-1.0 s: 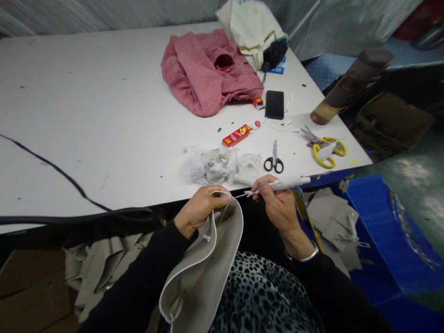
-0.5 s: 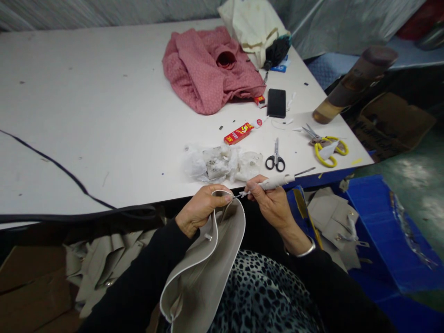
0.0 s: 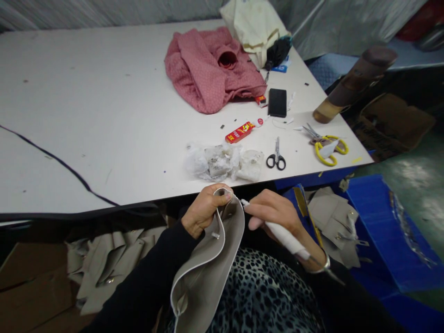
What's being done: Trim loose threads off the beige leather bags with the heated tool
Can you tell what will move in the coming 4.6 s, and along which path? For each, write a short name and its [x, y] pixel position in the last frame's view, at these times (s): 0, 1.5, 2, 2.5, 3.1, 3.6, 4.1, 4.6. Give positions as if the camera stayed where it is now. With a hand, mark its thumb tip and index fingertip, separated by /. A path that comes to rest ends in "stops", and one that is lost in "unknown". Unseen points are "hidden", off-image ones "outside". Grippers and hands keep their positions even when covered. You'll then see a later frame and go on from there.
white wrapped heated tool: [283, 236] [260, 272] [330, 289] [430, 313] [283, 318] [289, 320] [284, 324] [278, 312]
beige leather bag: [210, 266] outside outside outside stops
left hand: [238, 198]/[232, 198] [216, 273]/[218, 249] [193, 278]/[201, 248] [206, 269]/[202, 276] [225, 279]/[246, 254] [253, 327]/[255, 259] outside/[257, 260] outside/[256, 260]
right hand: [248, 217]/[243, 211] [221, 252]/[226, 251] unknown

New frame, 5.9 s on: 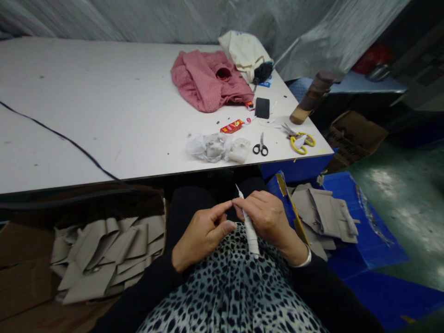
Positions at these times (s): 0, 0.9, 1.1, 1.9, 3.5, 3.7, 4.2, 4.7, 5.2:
white wrapped heated tool: [250, 233] [242, 231] [243, 229] [258, 224] hidden hidden hidden hidden [233, 211]
beige leather bag: hidden hidden hidden hidden hidden hidden [81, 233] [92, 245] [116, 273]
left hand: [238, 221]/[237, 203] [233, 220]/[235, 201] [232, 219]/[235, 201] [224, 206]/[233, 201] [110, 225]/[112, 224] unknown
right hand: [238, 205]/[234, 206] [240, 203]/[236, 208] [239, 203]/[236, 207] [236, 200]/[233, 197] unknown

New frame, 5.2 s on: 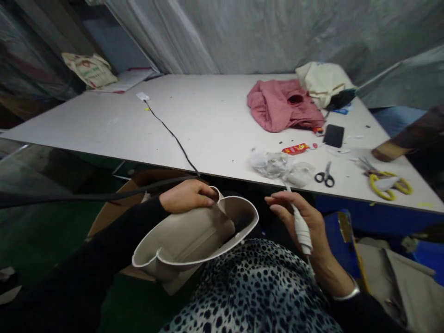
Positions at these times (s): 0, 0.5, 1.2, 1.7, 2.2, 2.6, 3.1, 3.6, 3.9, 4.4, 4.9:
white wrapped heated tool: [301, 228] [274, 231] [296, 232] [301, 231] [297, 216] [348, 193] [345, 179] [335, 175] [340, 179] [333, 183] [327, 181]
beige leather bag: [196, 236] [230, 250] [234, 251] [249, 258] [258, 241] [270, 218] [276, 215] [274, 218] [274, 219] [274, 220] [278, 219]
left hand: [213, 205]/[220, 208] [244, 212]/[255, 216] [250, 216]/[261, 221] [268, 211]/[287, 199] [287, 203]/[284, 200] [288, 188]/[280, 193] [294, 184]/[287, 188] [294, 188]/[289, 191] [294, 190]/[290, 192] [296, 193]/[293, 195] [300, 197]/[295, 198]
right hand: [271, 207]/[271, 198] [255, 232]/[265, 203] [270, 222]/[281, 214] [273, 217]/[284, 215] [284, 197]/[288, 199] [327, 180]/[313, 177] [323, 170]/[320, 176] [317, 168]/[316, 174] [325, 172]/[317, 181] [313, 179]/[307, 188] [309, 178]/[306, 191]

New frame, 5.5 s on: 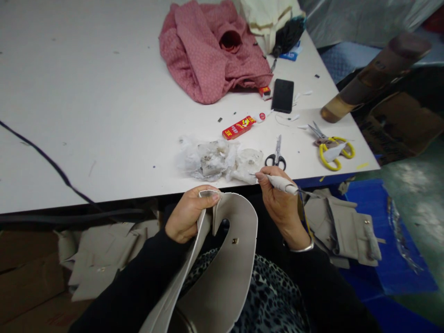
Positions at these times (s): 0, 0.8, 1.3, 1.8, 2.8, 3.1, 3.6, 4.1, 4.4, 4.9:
white wrapped heated tool: [282, 183] [278, 187] [272, 186] [266, 182] [336, 252] [324, 310] [226, 270] [216, 255] [223, 252] [242, 277]
beige leather bag: [212, 264] [212, 273] [209, 273] [215, 280] outside [130, 273] [174, 251] [170, 244] [166, 245] [133, 302]
left hand: [226, 198]/[218, 197] [229, 201]/[224, 202] [229, 202]/[224, 203] [233, 204]/[227, 206] [206, 241]/[197, 230] [4, 252]/outside [122, 233]/[116, 231] [127, 238]/[124, 238] [125, 251]/[119, 250] outside
right hand: [258, 174]/[257, 178] [252, 184]/[247, 195] [245, 186]/[242, 194] [242, 182]/[240, 192] [312, 223]/[292, 204] [281, 272]/[285, 261] [210, 265]/[211, 251] [217, 250]/[212, 252] [208, 252]/[219, 246] [205, 281]/[234, 261]

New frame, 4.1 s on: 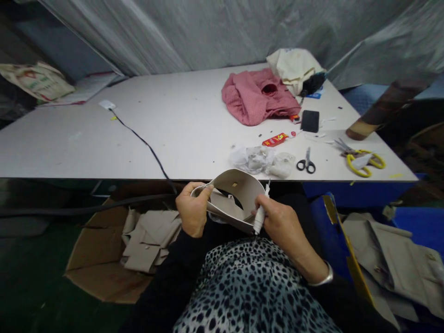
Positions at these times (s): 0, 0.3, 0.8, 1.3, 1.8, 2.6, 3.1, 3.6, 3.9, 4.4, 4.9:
white wrapped heated tool: [260, 215] [267, 209] [285, 211] [272, 225] [273, 204] [321, 177] [325, 163] [313, 168] [313, 169] [305, 168] [326, 167]
beige leather bag: [232, 197] [230, 197] [222, 207] [217, 239] [222, 227] [235, 213] [245, 210] [248, 213] [248, 215] [250, 219] [247, 213]
left hand: [211, 185]/[207, 187] [207, 194]/[203, 194] [190, 217]/[184, 222] [214, 202]/[222, 171] [255, 201]/[266, 191] [261, 174]/[258, 177] [272, 177]/[270, 179] [275, 179]/[272, 181] [275, 182]/[272, 184] [277, 188]/[276, 189] [272, 179]/[268, 181]
right hand: [260, 211]/[257, 211] [256, 208]/[264, 205] [261, 208]/[278, 206] [252, 217]/[262, 217] [260, 193]/[267, 197] [302, 163]/[297, 164] [306, 157]/[301, 165] [294, 163]/[292, 167] [295, 165]/[288, 173] [288, 168]/[285, 182] [306, 160]/[301, 166]

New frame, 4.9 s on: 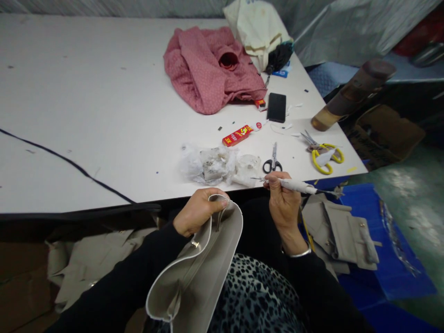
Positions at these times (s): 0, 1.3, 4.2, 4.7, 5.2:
white wrapped heated tool: [294, 185] [267, 188] hidden hidden [304, 267]
beige leather bag: hidden hidden hidden [46, 268] outside
right hand: [272, 177]/[266, 181] [244, 188]/[240, 196] unknown

